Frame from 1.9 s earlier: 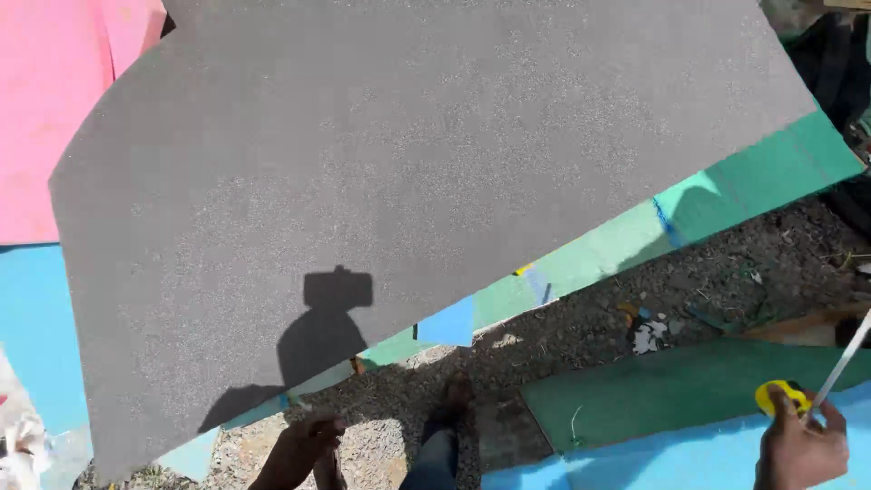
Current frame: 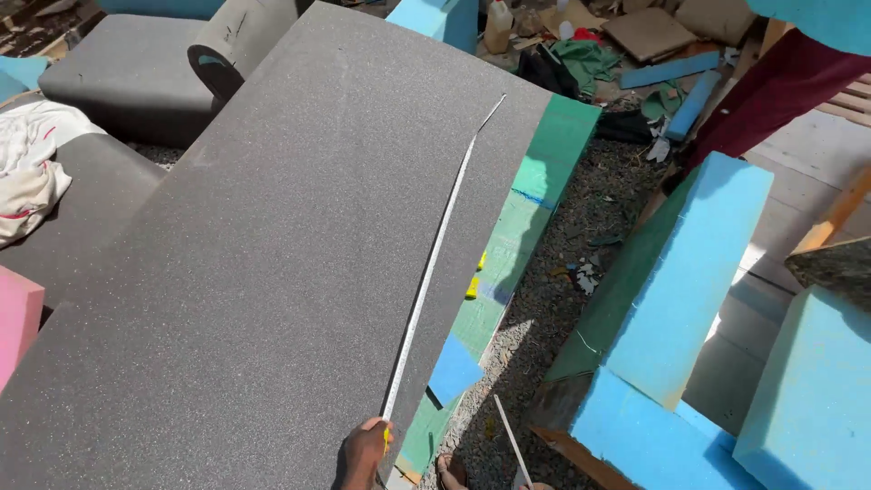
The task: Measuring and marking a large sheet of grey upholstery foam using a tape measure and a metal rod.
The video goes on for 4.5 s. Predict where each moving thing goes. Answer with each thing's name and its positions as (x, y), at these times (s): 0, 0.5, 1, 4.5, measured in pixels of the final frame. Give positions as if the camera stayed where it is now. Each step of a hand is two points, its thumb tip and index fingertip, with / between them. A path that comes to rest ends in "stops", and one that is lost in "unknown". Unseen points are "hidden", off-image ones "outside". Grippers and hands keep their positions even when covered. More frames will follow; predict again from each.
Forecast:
yellow tape measure: (385, 437) (401, 364) (370, 412) hidden
thin flat metal rod: hidden (567, 489) outside outside
left hand: (383, 423)/(393, 425) (400, 355)/(410, 357) (370, 404)/(381, 412) unknown

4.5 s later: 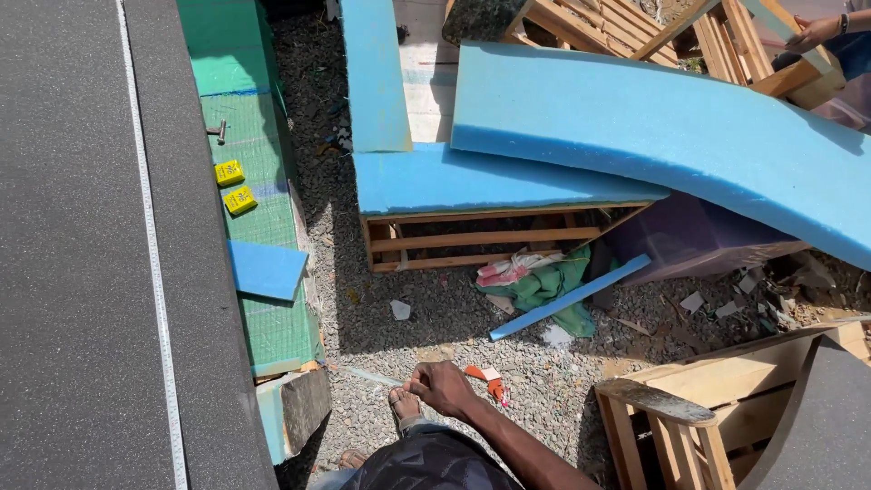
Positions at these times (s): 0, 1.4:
thin flat metal rod: (388, 382) (263, 439)
right hand: (405, 383)/(420, 390) (291, 425)/(269, 427)

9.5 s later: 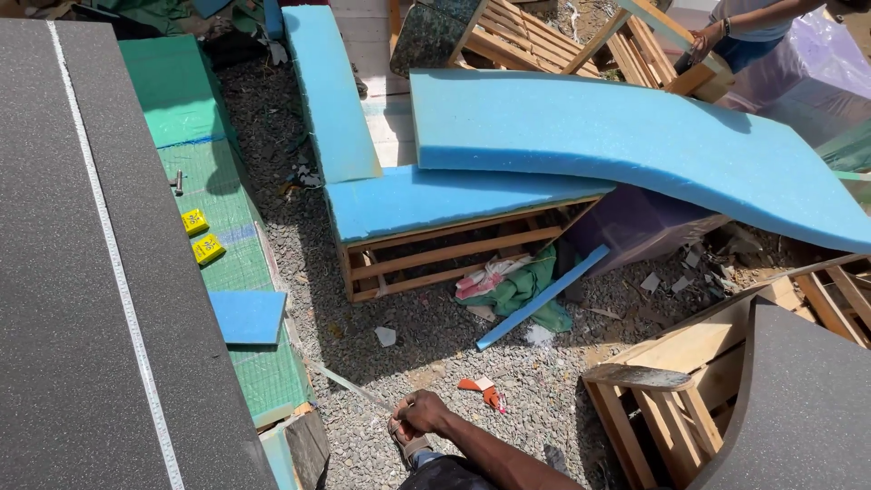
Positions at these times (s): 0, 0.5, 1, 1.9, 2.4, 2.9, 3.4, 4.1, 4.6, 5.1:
thin flat metal rod: (366, 396) (318, 457) (277, 456) (287, 438) outside outside outside (211, 450) stops
right hand: (395, 415)/(395, 418) (371, 418)/(368, 432) (331, 425)/(325, 426) (319, 432)/(329, 411) (254, 485)/outside (264, 470)/(231, 484) (262, 478)/(231, 489) (235, 431)/(203, 443) (233, 426)/(208, 435) (229, 428)/(205, 438)

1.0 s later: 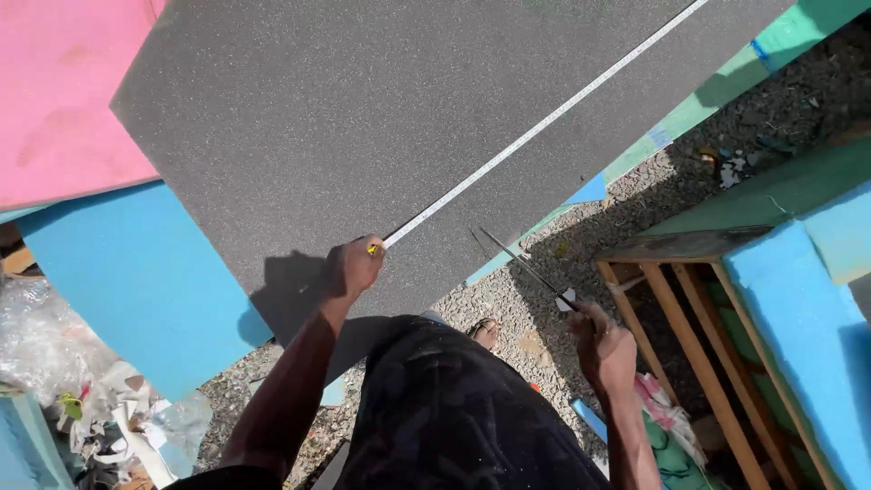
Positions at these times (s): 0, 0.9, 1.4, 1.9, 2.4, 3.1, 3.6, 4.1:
thin flat metal rod: (536, 275) (520, 263) (483, 234) (480, 233) (479, 235) (517, 210) stops
right hand: (578, 321)/(568, 311) (533, 292)/(551, 295) (506, 260)/(493, 235) (508, 259)/(490, 234) (505, 261)/(488, 237) (538, 226)/(521, 202) stops

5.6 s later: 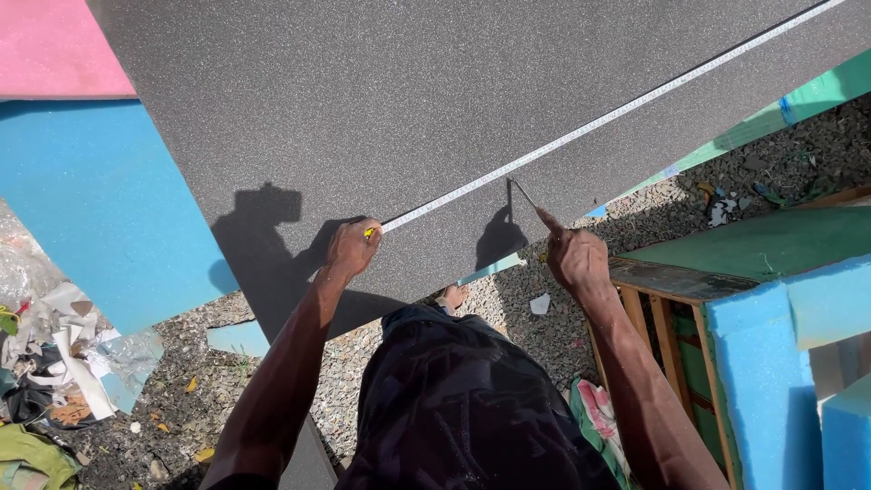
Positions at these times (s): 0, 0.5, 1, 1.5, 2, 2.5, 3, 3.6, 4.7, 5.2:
yellow tape measure: (370, 233) (371, 232) (379, 229) (358, 266) (349, 282) (319, 326) (330, 314) (401, 228) (400, 222) (342, 246)
thin flat metal rod: (540, 214) (545, 209) (568, 242) (573, 277) (583, 275) (598, 248) (541, 213) (561, 215) (515, 153) (523, 150)
left hand: (381, 231)/(383, 234) (382, 229)/(384, 230) (389, 225)/(395, 225) (373, 263)/(374, 267) (365, 283)/(367, 282) (335, 321)/(335, 320) (346, 308)/(346, 306) (407, 227)/(406, 231) (403, 226)/(404, 228) (351, 241)/(350, 249)
right hand: (563, 233)/(550, 210) (563, 226)/(561, 211) (583, 272)/(572, 245) (576, 301)/(578, 274) (586, 307)/(590, 271) (596, 281)/(587, 277) (540, 243)/(542, 252) (548, 240)/(548, 252) (508, 172)/(519, 179) (515, 173)/(522, 176)

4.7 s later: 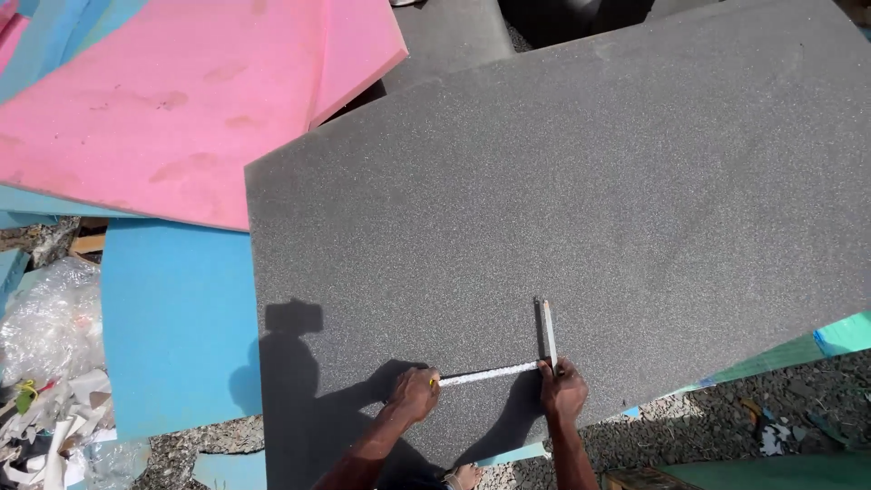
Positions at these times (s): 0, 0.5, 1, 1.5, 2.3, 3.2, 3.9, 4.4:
yellow tape measure: (433, 382) (376, 396) (270, 454) (270, 466) (280, 469) (237, 453) (234, 437) (219, 442)
thin flat metal rod: (551, 340) (558, 339) (567, 340) (608, 358) (590, 359) (564, 351) (570, 340) (573, 344)
left hand: (435, 387)/(436, 389) (386, 394)/(381, 400) (280, 445)/(284, 452) (267, 472)/(282, 464) (275, 473)/(291, 469) (250, 449)/(254, 453) (246, 436)/(251, 433) (231, 437)/(240, 443)
right hand: (543, 357)/(553, 365) (550, 359)/(556, 363) (561, 360)/(566, 364) (593, 367)/(610, 366) (577, 371)/(583, 373) (561, 355)/(563, 353) (573, 350)/(572, 335) (567, 345)/(571, 333)

